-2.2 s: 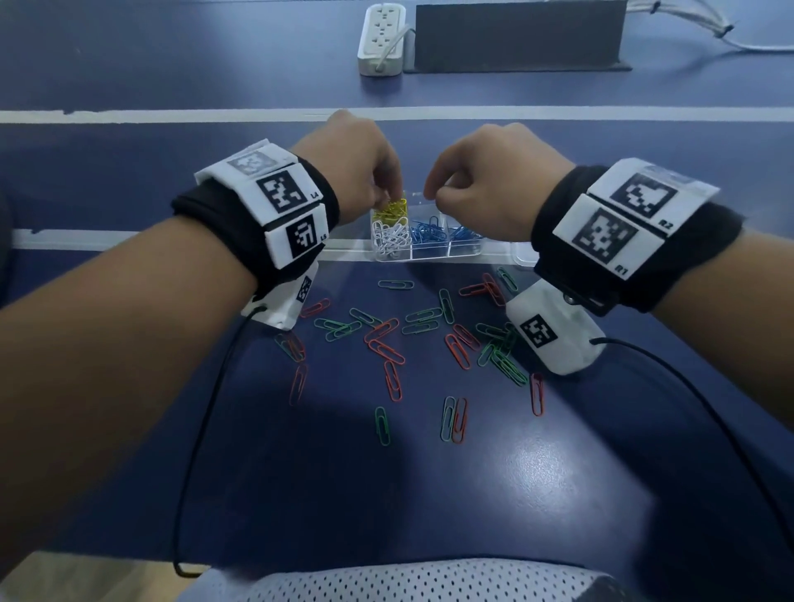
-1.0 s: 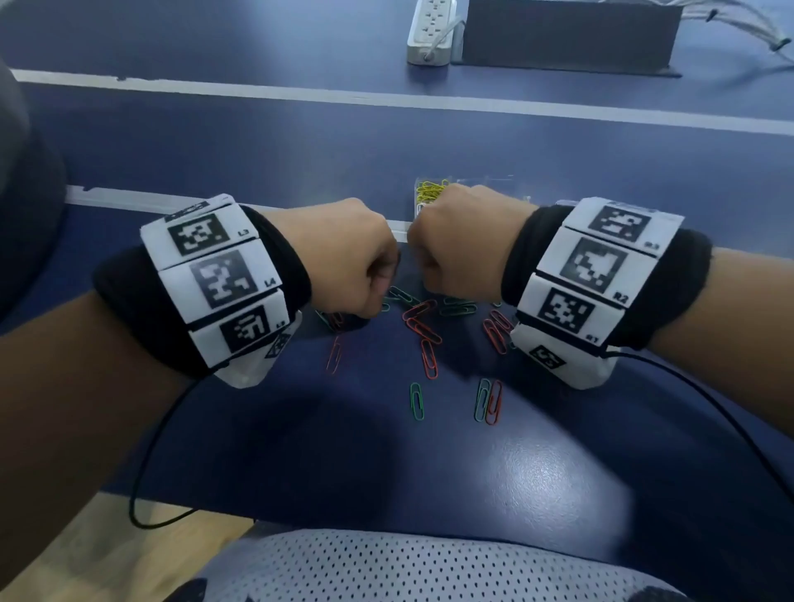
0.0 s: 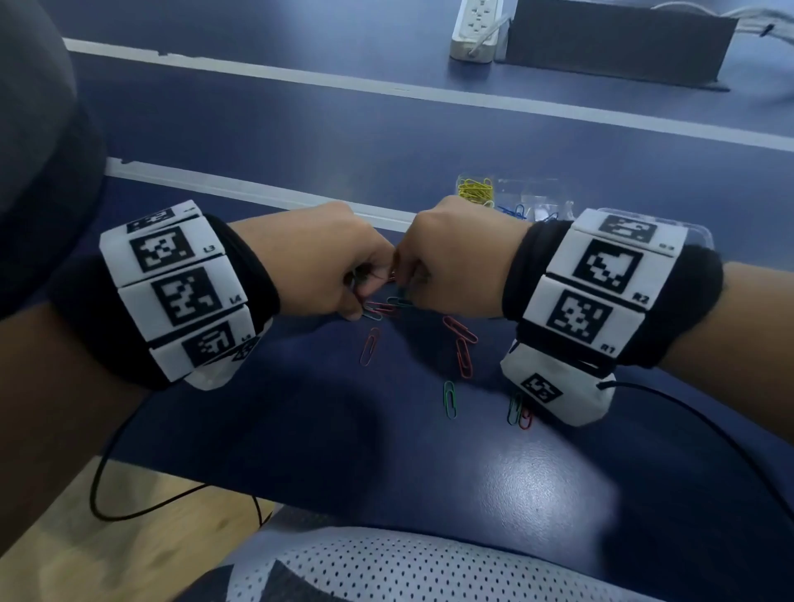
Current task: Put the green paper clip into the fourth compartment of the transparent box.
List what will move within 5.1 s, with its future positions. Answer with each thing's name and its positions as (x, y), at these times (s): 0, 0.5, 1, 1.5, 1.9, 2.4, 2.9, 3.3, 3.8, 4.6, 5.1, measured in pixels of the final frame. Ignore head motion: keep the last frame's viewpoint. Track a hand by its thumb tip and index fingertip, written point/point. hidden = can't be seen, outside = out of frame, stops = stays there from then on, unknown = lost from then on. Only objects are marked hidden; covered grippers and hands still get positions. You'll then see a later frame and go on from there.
green paper clip: (370, 314) (357, 301) hidden hidden hidden hidden hidden hidden hidden hidden hidden
left hand: (363, 316)/(358, 295) (339, 302)/(364, 303) (454, 163)/(482, 166) (504, 161)/(530, 145) (523, 171)/(529, 158) (513, 318)/(513, 288) (512, 267)/(508, 263) (519, 186)/(518, 174) (532, 173)/(539, 174) (601, 211)/(593, 214) (588, 333)/(578, 325)
right hand: (402, 277)/(398, 274) (395, 290)/(381, 277) (517, 153)/(483, 156) (530, 163)/(518, 147) (558, 138)/(514, 115) (513, 292)/(565, 271) (548, 228)/(543, 240) (541, 163)/(522, 175) (610, 211)/(588, 223) (633, 272)/(600, 283) (639, 307)/(598, 303)

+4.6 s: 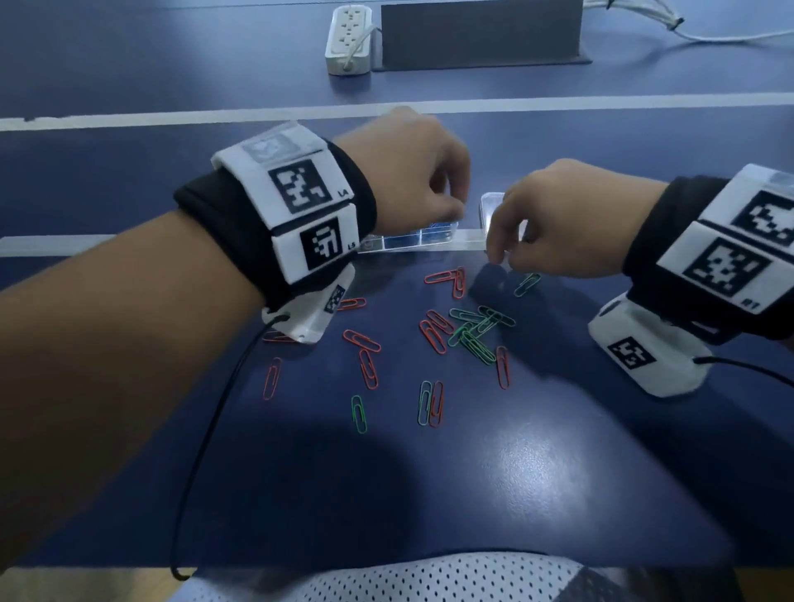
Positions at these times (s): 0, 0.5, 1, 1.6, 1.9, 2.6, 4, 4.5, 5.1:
green paper clip: (359, 415) (359, 415) (359, 415) (359, 415) (359, 415) (359, 415) (356, 422) (355, 418) (359, 352)
green paper clip: (480, 348) (480, 348) (480, 348) (480, 348) (480, 348) (480, 348) (461, 315) hidden hidden
left hand: (465, 200)/(463, 204) (485, 319)/(474, 312) (445, 255)/(463, 251) (395, 178)/(412, 169) (397, 187)/(405, 174) (363, 180)/(372, 165) (359, 416)/(358, 411) (347, 413)/(333, 407) (362, 353)/(387, 354)
right hand: (510, 252)/(486, 268) (524, 284)/(490, 287) (488, 313)/(467, 306) (482, 322)/(463, 314) (466, 233)/(445, 240) (389, 156)/(362, 167) (461, 318)/(433, 328) (456, 351)/(439, 353) (404, 360)/(400, 353)

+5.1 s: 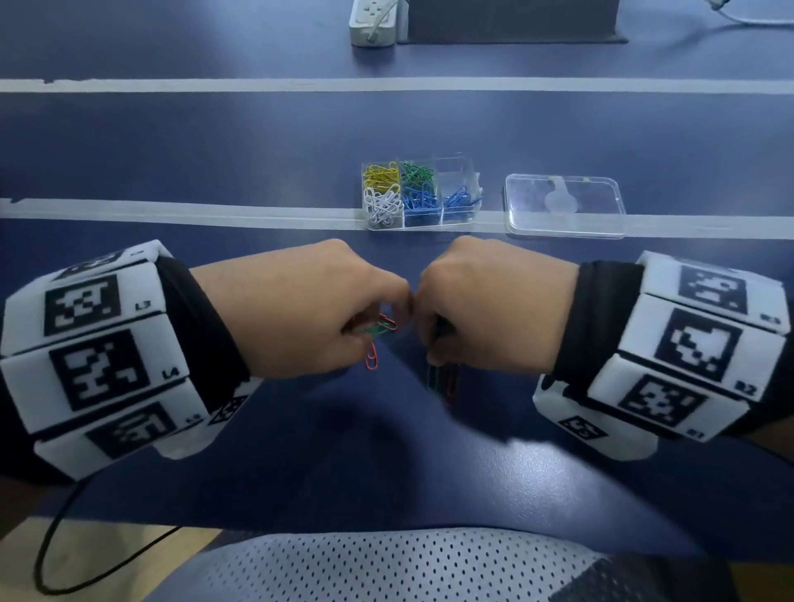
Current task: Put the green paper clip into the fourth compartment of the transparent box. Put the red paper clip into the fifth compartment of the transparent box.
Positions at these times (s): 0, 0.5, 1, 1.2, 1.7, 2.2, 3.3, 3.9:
green paper clip: (377, 329) (338, 242) hidden hidden hidden hidden hidden hidden
green paper clip: (433, 379) (432, 272) (431, 179) (431, 145) (434, 153) hidden hidden hidden
red paper clip: (386, 323) (386, 323) (386, 323) (386, 323) (386, 323) (386, 323) (386, 323) (371, 316)
left hand: (381, 329)/(405, 333) (354, 255)/(385, 257) (407, 147)/(418, 144) (419, 164)/(423, 139) (407, 150)/(425, 114) (370, 174)/(385, 161) (312, 272)/(314, 263) (324, 308)/(322, 290)
right hand: (422, 339)/(417, 333) (433, 327)/(422, 341) (441, 147)/(416, 154) (434, 146)/(418, 142) (433, 121)/(409, 120) (433, 116)/(400, 120) (352, 279)/(364, 271) (352, 314)/(357, 307)

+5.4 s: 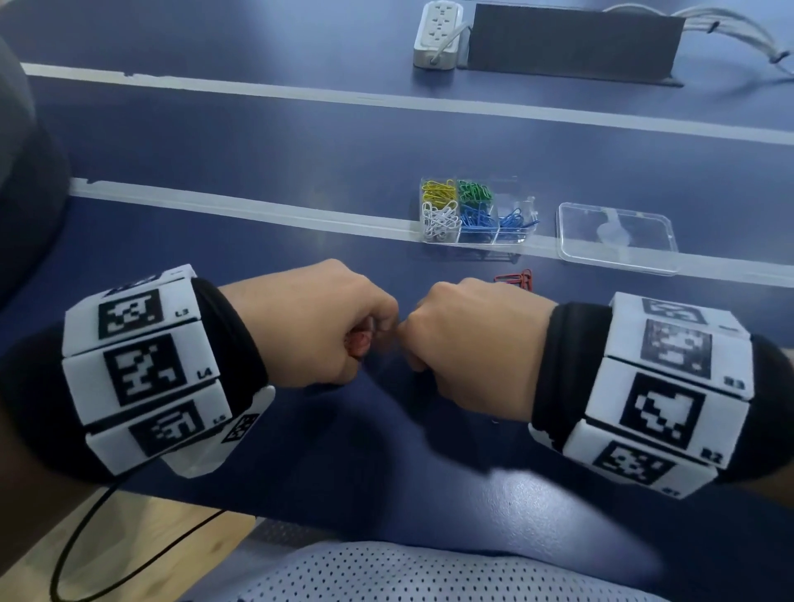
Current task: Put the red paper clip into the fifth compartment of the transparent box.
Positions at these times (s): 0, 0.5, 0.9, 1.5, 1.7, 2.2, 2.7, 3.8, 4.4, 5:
red paper clip: (497, 401) (497, 401) (497, 401) (497, 401) (497, 401) (497, 401) (497, 401) (496, 411) (491, 421) (502, 418)
red paper clip: (526, 281) (526, 281) (526, 281) (526, 281) (526, 281) hidden hidden (531, 265) (520, 270) (531, 255)
left hand: (351, 356)/(370, 355) (425, 240)/(454, 252) (486, 140)/(504, 144) (516, 177)/(547, 169) (510, 158)/(541, 168) (517, 284)/(469, 273) (543, 318)/(514, 281) (493, 395)/(498, 412) (487, 397)/(496, 414) (502, 399)/(519, 412)
right hand: (433, 353)/(408, 351) (517, 157)/(495, 160) (508, 168)/(490, 160) (578, 163)/(548, 156) (572, 164)/(536, 161) (511, 304)/(502, 273) (520, 265)/(528, 260) (548, 259)/(522, 271) (529, 281)/(503, 266) (571, 280)/(541, 282)

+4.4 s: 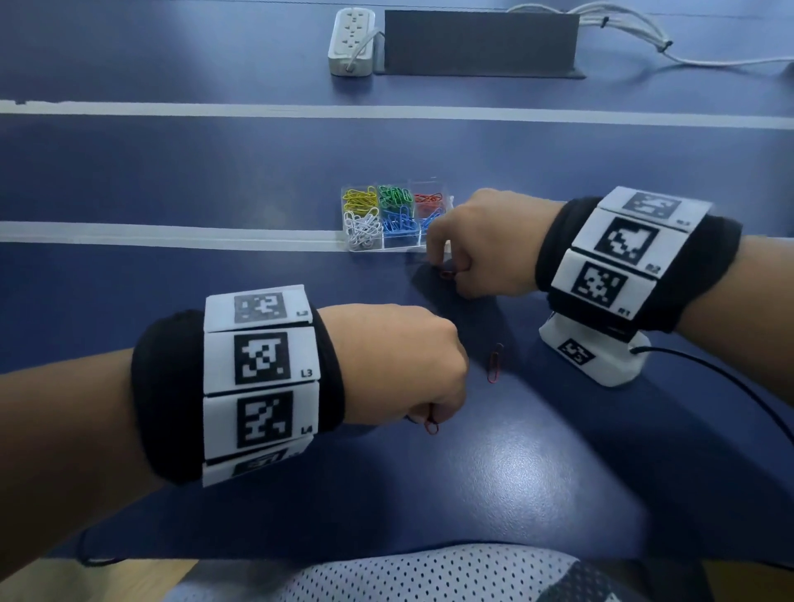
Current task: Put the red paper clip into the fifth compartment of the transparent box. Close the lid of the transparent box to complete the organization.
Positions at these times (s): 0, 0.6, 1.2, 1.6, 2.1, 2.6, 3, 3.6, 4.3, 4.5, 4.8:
transparent box lid: (527, 203) (527, 203) (527, 203) (527, 203) (527, 203) (527, 203) (527, 203) (527, 203) (371, 168) (355, 172) (355, 175)
red paper clip: (431, 421) (439, 417) (458, 352) (431, 198) hidden hidden hidden hidden hidden hidden hidden
red paper clip: (495, 362) (495, 362) (495, 362) (495, 362) (494, 364) (481, 270) (433, 181) hidden hidden hidden hidden
red paper clip: (445, 269) (454, 253) hidden hidden hidden hidden hidden hidden hidden hidden hidden
left hand: (423, 399)/(435, 414) (435, 399)/(456, 409) (466, 346)/(474, 367) (428, 183)/(450, 189) (433, 183)/(455, 179) (395, 182)/(381, 164) (370, 266)/(356, 185) (361, 254)/(350, 182) (356, 243)/(352, 186) (356, 243)/(354, 185) (364, 241)/(361, 179)
right hand: (453, 279)/(430, 267) (492, 274)/(466, 278) (466, 256)/(452, 263) (469, 259)/(444, 270) (508, 345)/(483, 366) (484, 280)/(453, 287) (435, 185)/(426, 181) (464, 199)/(460, 173) (391, 235)/(370, 166) (376, 238)/(356, 168) (376, 238)/(352, 171)

